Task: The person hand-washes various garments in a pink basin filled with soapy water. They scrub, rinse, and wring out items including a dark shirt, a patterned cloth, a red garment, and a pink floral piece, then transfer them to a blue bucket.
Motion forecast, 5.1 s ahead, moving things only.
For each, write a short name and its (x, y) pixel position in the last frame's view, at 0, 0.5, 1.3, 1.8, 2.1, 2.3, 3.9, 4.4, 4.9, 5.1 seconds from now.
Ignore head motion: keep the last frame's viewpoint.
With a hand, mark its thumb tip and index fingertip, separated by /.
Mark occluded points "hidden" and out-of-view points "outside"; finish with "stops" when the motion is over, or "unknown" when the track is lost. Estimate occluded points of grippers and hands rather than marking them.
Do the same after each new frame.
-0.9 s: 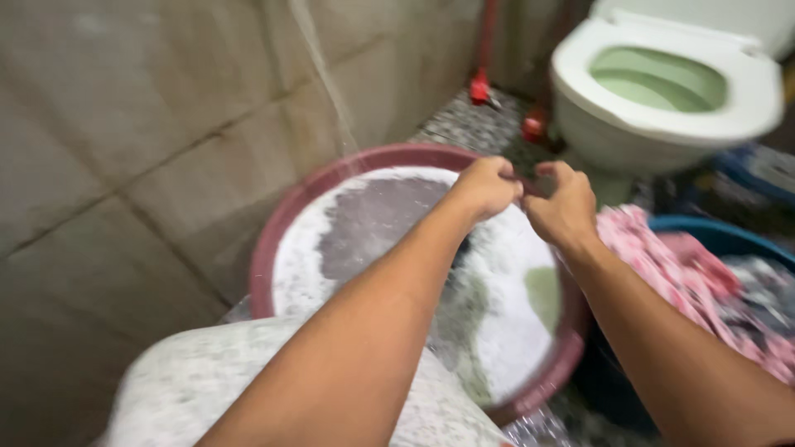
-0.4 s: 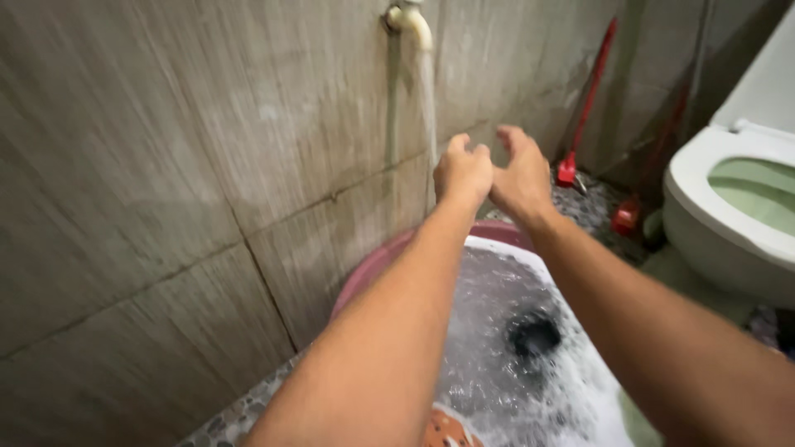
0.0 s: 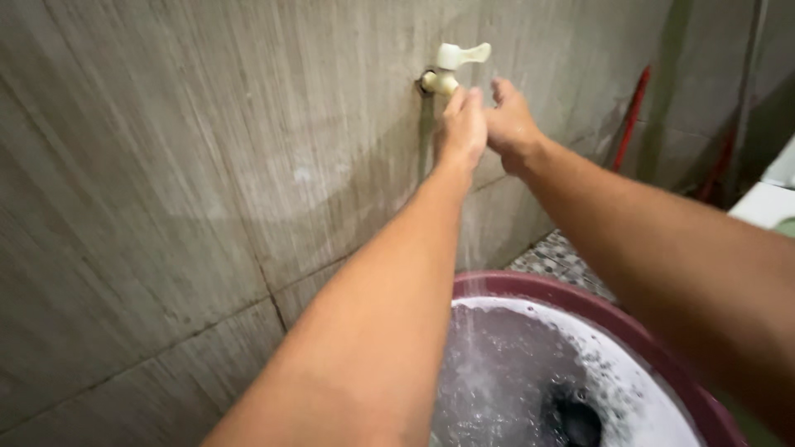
black garment: (576, 421) (576, 421) (576, 421) (571, 407) (585, 414) (532, 424) (592, 427) (782, 426) outside outside
left hand: (474, 94)/(465, 88) (469, 81)/(470, 92) (472, 198)/(464, 208) (500, 357)/(491, 356) (511, 381)/(498, 382) (520, 396)/(507, 404) (532, 332)/(538, 350) (667, 323)/(671, 333) (670, 357)/(656, 359) (609, 370)/(589, 363)
right hand: (460, 104)/(494, 75) (462, 101)/(479, 61) (511, 266)/(506, 250) (585, 434)/(592, 394) (590, 418)/(593, 411) outside (597, 319)/(583, 325) outside outside outside

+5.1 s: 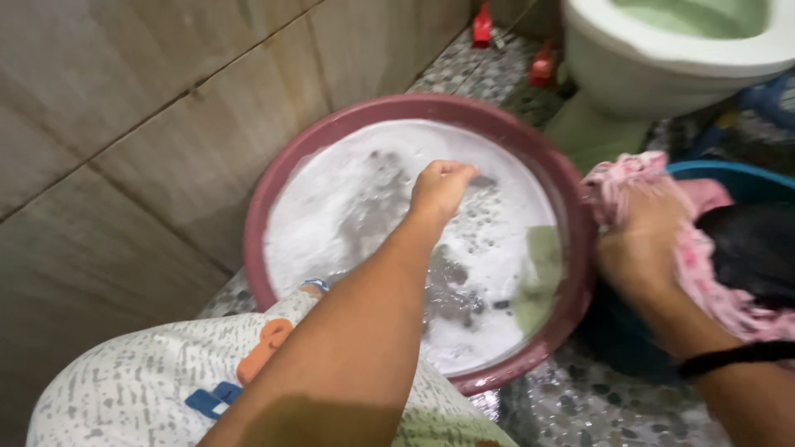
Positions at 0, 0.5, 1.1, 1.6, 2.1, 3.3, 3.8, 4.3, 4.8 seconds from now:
pink plastic basin: (419, 242) (419, 242) (430, 223) (430, 224) (438, 226) (469, 210) (470, 215) (467, 213) (458, 217)
blue bucket of laundry: (702, 273) (702, 273) (702, 273) (702, 273) (702, 273) (702, 273) (700, 271) (695, 278) (712, 297)
left hand: (474, 170)/(462, 172) (394, 309)/(414, 253) (365, 343)/(383, 328) (368, 347)/(382, 341) (394, 308)/(429, 278) (430, 238)/(457, 219) (431, 231)/(458, 213) (430, 219)/(459, 205) (428, 222)/(456, 212)
right hand: (610, 235)/(613, 202) (442, 382)/(426, 317) (438, 387)/(436, 364) (450, 358)/(444, 353) (488, 322)/(484, 317) (539, 251)/(522, 224) (655, 248)/(677, 219) (669, 281)/(669, 243) (690, 333)/(735, 282)

